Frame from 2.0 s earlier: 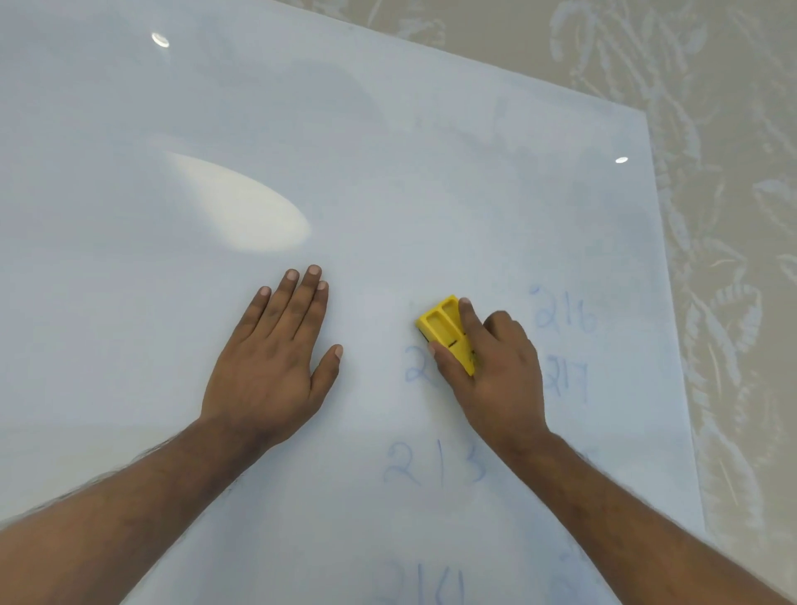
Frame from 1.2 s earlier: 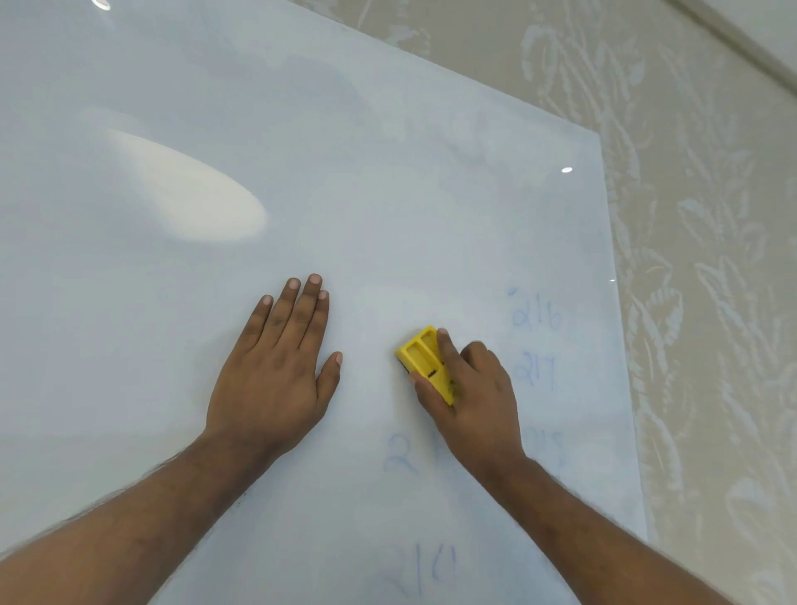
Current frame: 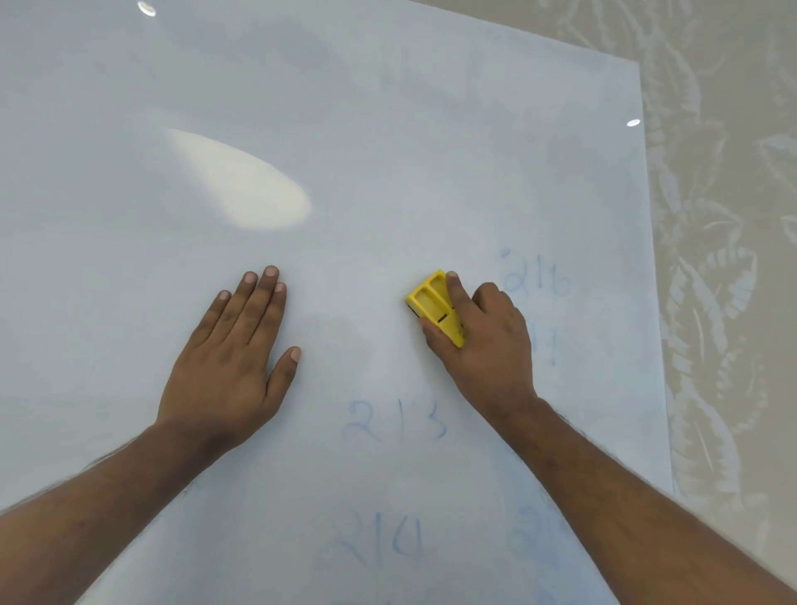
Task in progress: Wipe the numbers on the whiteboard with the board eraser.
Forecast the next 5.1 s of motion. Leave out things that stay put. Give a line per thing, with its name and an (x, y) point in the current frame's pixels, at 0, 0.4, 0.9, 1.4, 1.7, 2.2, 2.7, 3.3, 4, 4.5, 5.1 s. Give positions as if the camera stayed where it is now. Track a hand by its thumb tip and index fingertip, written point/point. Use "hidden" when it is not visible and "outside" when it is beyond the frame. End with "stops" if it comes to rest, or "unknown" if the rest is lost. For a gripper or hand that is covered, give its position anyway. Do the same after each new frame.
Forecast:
yellow board eraser: (442, 311) (460, 365) (459, 400) (439, 478) (449, 418) (474, 477) (410, 440) (375, 408) (381, 518) (355, 596) (409, 536)
left hand: (287, 344)/(269, 283) (286, 350)/(267, 289) (291, 387)/(269, 322) (283, 418)/(266, 352) (275, 433)/(260, 367) (267, 457)/(251, 389) (264, 466)/(249, 398) (259, 474)/(245, 408) (249, 510)/(234, 440) (248, 519)/(231, 450) (248, 523)/(231, 453)
right hand: (433, 316)/(458, 277) (451, 374)/(483, 336) (448, 404)/(473, 362) (433, 486)/(448, 431) (441, 423)/(462, 378) (463, 482)/(491, 433) (400, 447)/(427, 398) (365, 415)/(394, 368) (372, 512)/(391, 454) outside/(360, 542) (401, 545)/(414, 485)

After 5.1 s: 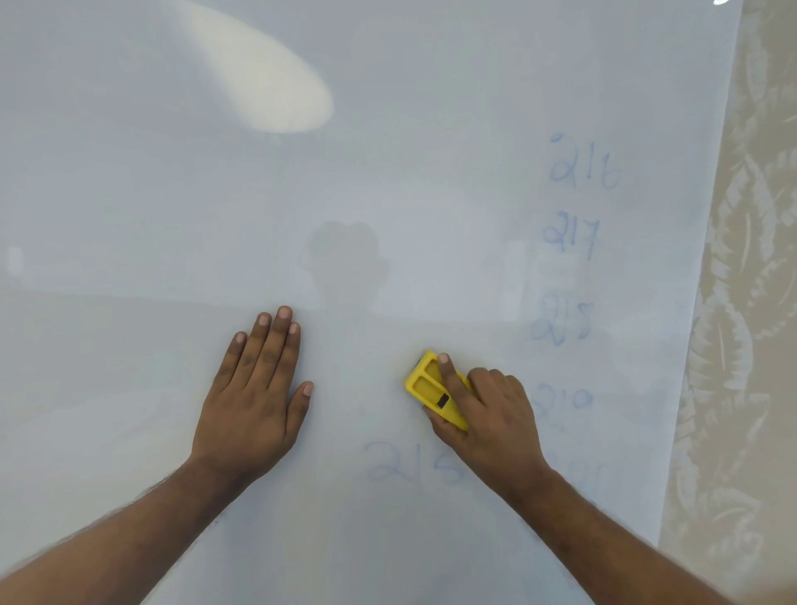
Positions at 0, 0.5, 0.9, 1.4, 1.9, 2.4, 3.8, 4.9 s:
yellow board eraser: (441, 394) (485, 394) (438, 381) (427, 401) (384, 480) (435, 472) (515, 441) (629, 207)
left hand: (302, 375)/(284, 319) (303, 377)/(285, 319) (302, 377)/(284, 320) (301, 384)/(285, 326) (301, 389)/(285, 333) (299, 395)/(284, 337) (341, 370)/(328, 308) (481, 186)/(465, 120)
right hand: (433, 401)/(447, 356) (481, 397)/(485, 353) (427, 397)/(434, 351) (419, 411)/(415, 366) (377, 499)/(358, 459) (434, 478)/(411, 450) (508, 457)/(502, 404) (619, 206)/(653, 168)

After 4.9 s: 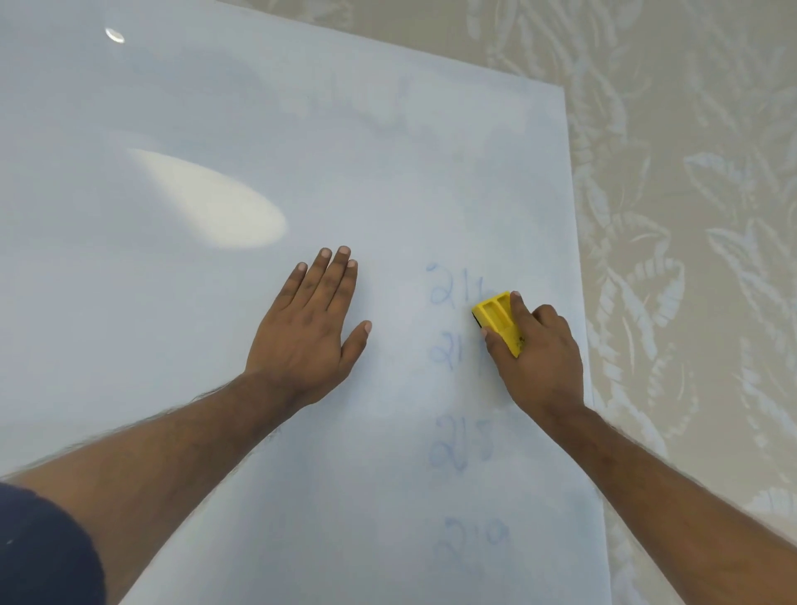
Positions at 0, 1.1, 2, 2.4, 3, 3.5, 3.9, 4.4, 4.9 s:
yellow board eraser: (503, 326) (462, 273) (449, 287) (460, 389) (447, 416) (460, 380) (454, 508) (458, 462) (499, 527)
left hand: (358, 316)/(340, 259) (355, 324)/(337, 271) (353, 329)/(334, 276) (351, 345)/(331, 291) (351, 373)/(329, 317) (348, 409)/(328, 354) (348, 427)/(328, 368) (348, 447)/(326, 389) (346, 494)/(326, 430)
right hand: (492, 326)/(518, 290) (453, 279)/(472, 243) (438, 300)/(459, 259) (455, 396)/(468, 357) (439, 431)/(453, 388) (448, 389)/(467, 355) (443, 518)/(452, 468) (447, 479)/(463, 434) (491, 536)/(498, 487)

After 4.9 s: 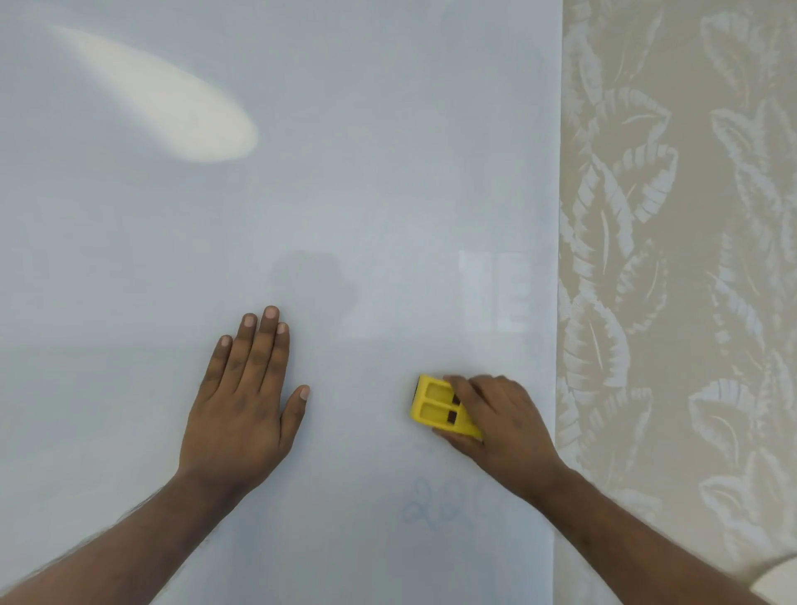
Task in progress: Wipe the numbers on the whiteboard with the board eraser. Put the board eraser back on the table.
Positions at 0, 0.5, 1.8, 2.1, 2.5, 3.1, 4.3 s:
yellow board eraser: (450, 409) (415, 473) (481, 499) (477, 542) (435, 514) (520, 528) hidden
left hand: (297, 381)/(272, 321) (298, 398)/(271, 339) (293, 448)/(273, 385) (289, 454)/(275, 390) (363, 565)/(370, 466) (490, 571)/(490, 499) unknown
right hand: (441, 417)/(452, 375) (410, 492)/(412, 446) (479, 513)/(477, 470) (473, 567)/(467, 520) (422, 542)/(422, 474) (546, 577)/(546, 496) unknown

